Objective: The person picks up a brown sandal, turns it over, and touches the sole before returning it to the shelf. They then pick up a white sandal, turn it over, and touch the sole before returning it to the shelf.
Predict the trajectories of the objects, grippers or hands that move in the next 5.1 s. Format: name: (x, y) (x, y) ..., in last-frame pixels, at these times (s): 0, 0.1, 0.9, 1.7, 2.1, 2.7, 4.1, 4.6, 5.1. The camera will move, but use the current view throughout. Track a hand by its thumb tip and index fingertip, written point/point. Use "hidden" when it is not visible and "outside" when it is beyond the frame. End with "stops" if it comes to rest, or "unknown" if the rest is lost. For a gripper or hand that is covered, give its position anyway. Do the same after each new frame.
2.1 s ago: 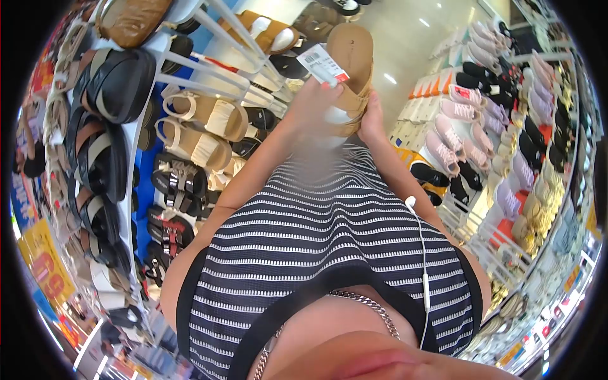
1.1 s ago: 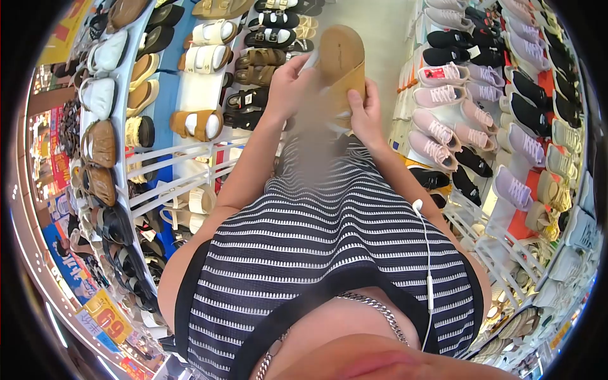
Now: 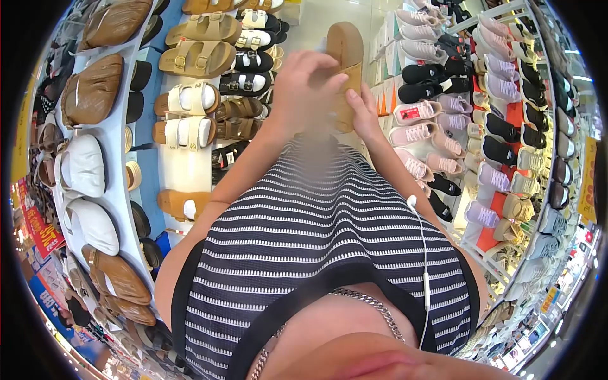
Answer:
tan two-strap sandal with price tag: (344, 78) (343, 69) (369, 58) (416, 27) (405, 20) outside outside outside outside
left hand: (336, 76)/(330, 62) (341, 71)/(337, 63) (360, 67)/(373, 49) (413, 24)/(407, 17) (407, 19)/(402, 1) outside outside outside outside
right hand: (347, 92)/(345, 71) (343, 87)/(345, 63) (369, 69)/(367, 53) (424, 30)/(410, 22) (414, 14)/(391, 10) outside outside outside outside

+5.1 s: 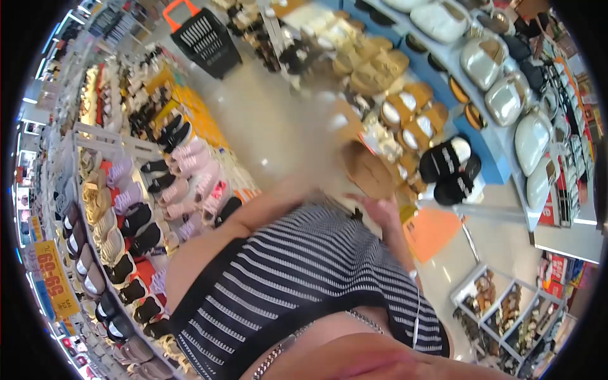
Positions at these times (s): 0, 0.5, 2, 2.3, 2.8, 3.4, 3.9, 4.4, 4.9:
tan two-strap sandal with price tag: (361, 161) (314, 106) (237, 31) (240, 23) (222, 26) (209, 29) (209, 33) (216, 37) (224, 37)
tan two-strap sandal: (289, 5) (289, 5) (289, 5) (289, 5) (286, 7) (237, 16) (210, 24) (255, 62) (236, 38)
left hand: (326, 119)/(341, 113) (285, 81)/(322, 82) (219, 36)/(241, 31) (220, 25)/(239, 19) (204, 27)/(222, 19) (193, 31)/(208, 22) (204, 32)/(219, 26) (206, 32)/(223, 28) unknown
right hand: (377, 193)/(371, 169) (326, 126)/(334, 105) (251, 42)/(253, 39) (266, 13)/(266, 13) (291, 2)/outside (247, 2)/(253, 5) (212, 26)/(213, 27) (254, 51)/(252, 55) (240, 29)/(237, 36)

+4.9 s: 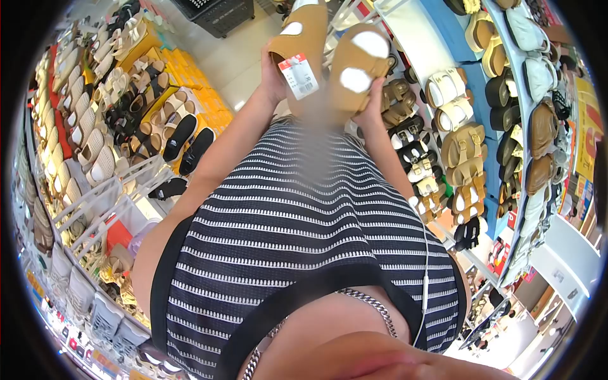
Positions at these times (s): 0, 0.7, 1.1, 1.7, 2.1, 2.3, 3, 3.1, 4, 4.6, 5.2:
tan two-strap sandal with price tag: (360, 89) (402, 126) (428, 173) (441, 208) (442, 201) (443, 196) (422, 195) (421, 200) (436, 203) (431, 282) (426, 282)
tan two-strap sandal: (356, 74) (434, 153) hidden hidden hidden hidden hidden hidden (438, 229) (429, 294) (418, 296)
right hand: (380, 78)/(355, 67) (447, 160)/(434, 142) unknown

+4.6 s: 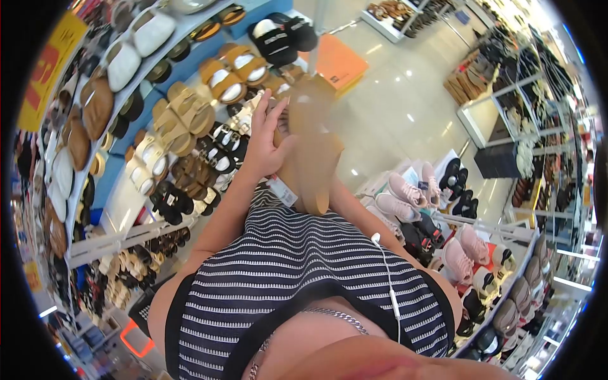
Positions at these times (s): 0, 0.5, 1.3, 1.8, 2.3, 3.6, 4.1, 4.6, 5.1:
tan two-strap sandal with price tag: (291, 152) (330, 119) (349, 49) (379, 39) (396, 44) (405, 11) (380, 3) outside outside
tan two-strap sandal: (315, 144) (361, 122) (371, 56) (398, 44) (412, 48) (418, 14) (395, 4) outside outside
left hand: (296, 136)/(286, 102) (357, 106)/(351, 73) (363, 28)/(359, 17) (400, 23)/(399, 12) (402, 3)/(406, 6) (396, 3)/(410, 6) outside outside outside

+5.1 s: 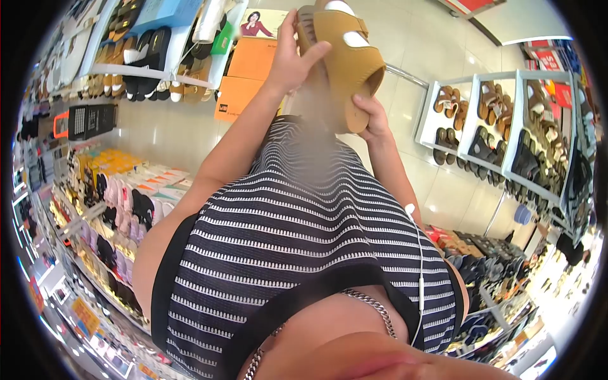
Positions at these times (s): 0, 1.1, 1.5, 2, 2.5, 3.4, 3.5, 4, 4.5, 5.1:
tan two-strap sandal with price tag: (312, 66) outside outside outside outside outside outside outside outside outside
tan two-strap sandal: (350, 62) outside outside outside outside outside outside outside hidden outside
left hand: (323, 42)/(298, 12) outside outside outside outside outside outside outside unknown
right hand: (356, 98)/(341, 78) (325, 7)/(325, 10) outside outside outside outside outside outside outside outside

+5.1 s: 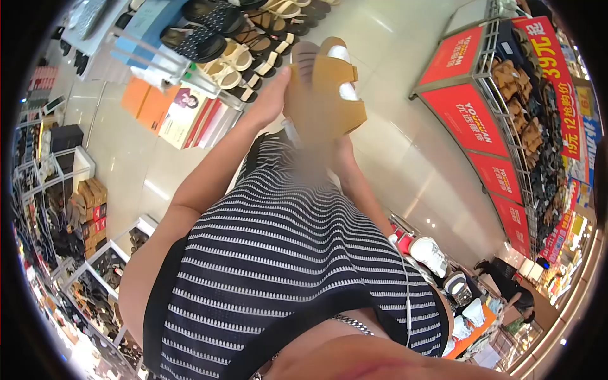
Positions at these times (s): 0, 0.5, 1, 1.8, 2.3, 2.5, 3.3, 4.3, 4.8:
tan two-strap sandal with price tag: (300, 97) (369, 39) (375, 17) outside outside outside outside outside outside
tan two-strap sandal: (336, 95) (389, 27) outside outside outside outside outside outside outside
left hand: (285, 67)/(305, 71) (341, 2)/(355, 12) outside outside outside outside outside outside outside
right hand: (330, 125)/(324, 118) (388, 63)/(406, 40) (403, 35)/(408, 12) outside outside outside outside outside outside

